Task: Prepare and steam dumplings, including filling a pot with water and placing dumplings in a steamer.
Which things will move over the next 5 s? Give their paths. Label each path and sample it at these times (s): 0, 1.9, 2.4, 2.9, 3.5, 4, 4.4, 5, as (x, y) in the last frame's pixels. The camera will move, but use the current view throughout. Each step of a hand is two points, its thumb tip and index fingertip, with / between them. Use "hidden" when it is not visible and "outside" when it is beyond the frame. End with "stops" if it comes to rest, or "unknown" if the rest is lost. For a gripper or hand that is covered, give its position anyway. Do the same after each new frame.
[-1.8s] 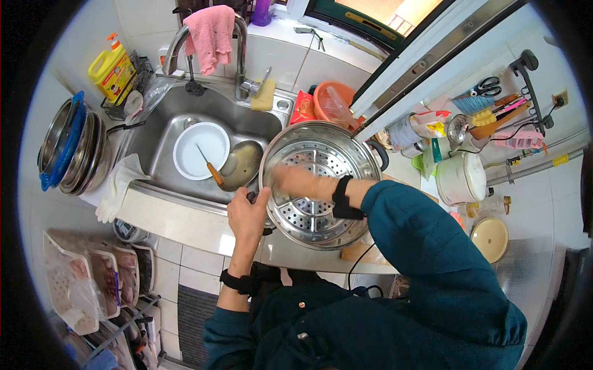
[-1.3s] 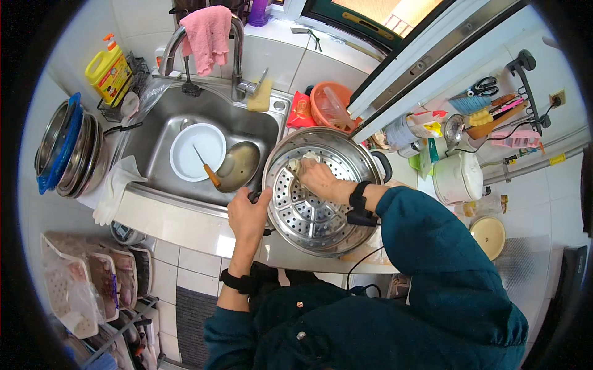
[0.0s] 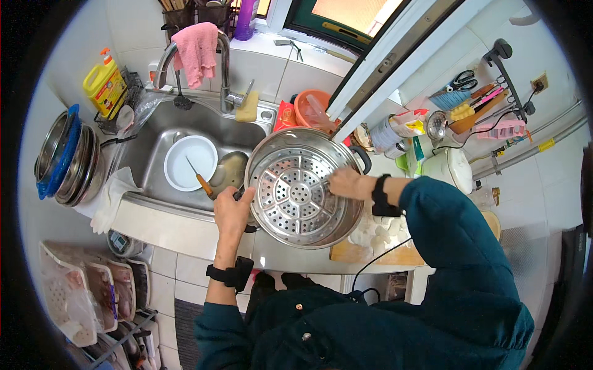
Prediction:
small crumpled beige cloth: (329, 183) (318, 172) (304, 178) (291, 183) (293, 220) (304, 229) (284, 152) (280, 232)
right hand: (337, 191)/(337, 189) (323, 182)/(322, 181) (261, 214)/(265, 212) (295, 187)/(291, 179) (297, 213)/(295, 212) (301, 226)/(301, 224) (291, 163)/(292, 163) (278, 232)/(279, 232)

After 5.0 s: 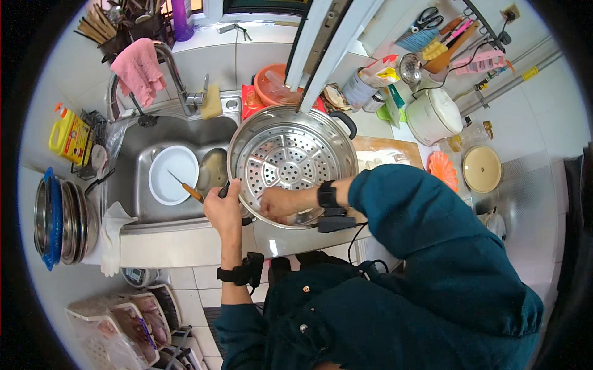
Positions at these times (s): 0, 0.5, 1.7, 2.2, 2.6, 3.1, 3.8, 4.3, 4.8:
small crumpled beige cloth: (276, 217) hidden (365, 113) (364, 116) (364, 116) (364, 116) (364, 116) hidden hidden
left hand: (235, 180)/(228, 192) (237, 180)/(227, 192) (307, 263)/(302, 260) (373, 210)/(367, 211) (382, 208)/(381, 211) (390, 200)/(382, 190) (430, 224)/(422, 200) outside outside
right hand: (274, 218)/(275, 217) (325, 175)/(323, 173) (373, 114)/(365, 113) (425, 168)/(420, 167) (405, 201)/(405, 201) (429, 188)/(426, 168) (411, 180)/(379, 195) outside outside

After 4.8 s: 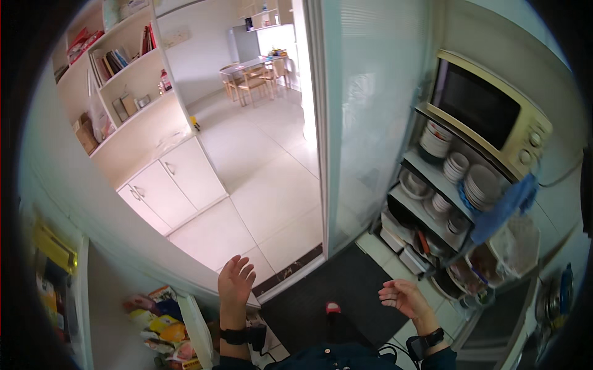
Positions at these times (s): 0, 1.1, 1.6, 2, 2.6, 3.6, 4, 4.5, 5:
left hand: (231, 261)/(238, 257) (193, 139)/(194, 138) (215, 102)/(217, 102) (207, 101)/(209, 100) (203, 89)/(204, 89) (189, 81)/(190, 81) (183, 80)/(184, 80) (185, 76)/(185, 76) (190, 73)/(190, 72)
right hand: (398, 282)/(388, 285) (289, 137)/(289, 139) (293, 110)/(291, 113) (267, 95)/(264, 96) (267, 77)/(266, 78) (229, 66)/(228, 67) (212, 66)/(211, 67) (212, 65)/(212, 66) (217, 63)/(216, 63)

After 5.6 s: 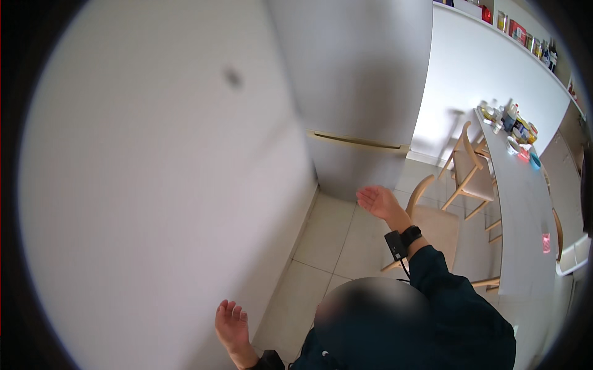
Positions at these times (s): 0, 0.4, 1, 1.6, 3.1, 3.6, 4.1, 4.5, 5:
silver upper refrigerator door: (357, 67) (357, 67) (347, 78) (349, 75) hidden hidden hidden hidden hidden
cream enamel bowl of chopped greens with a spoon: hidden hidden hidden hidden (374, 69) (374, 69) (382, 73) (376, 68) (363, 81)
left hand: (219, 307)/(223, 301) (221, 233)/(227, 232) (246, 176)/(251, 177) (238, 188)/(244, 189) (301, 117)/(307, 120) (363, 69)/(365, 75) (384, 77)/(381, 79) (377, 74)/(371, 75) (358, 96)/(355, 97)
right hand: (373, 187)/(366, 188) (341, 146)/(338, 149) (334, 143)/(335, 142) (335, 142)/(336, 142) unknown

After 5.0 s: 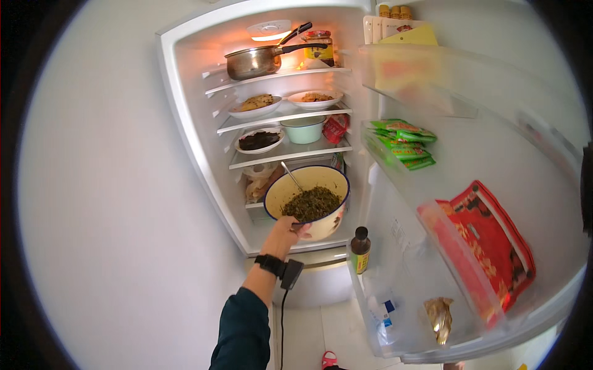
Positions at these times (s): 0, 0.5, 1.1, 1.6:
silver upper refrigerator door: hidden (455, 186) (336, 169) (292, 208)
cream enamel bowl of chopped greens with a spoon: (307, 202) (295, 343) outside outside
left hand: (308, 227)/(303, 227) outside/(289, 368) outside outside

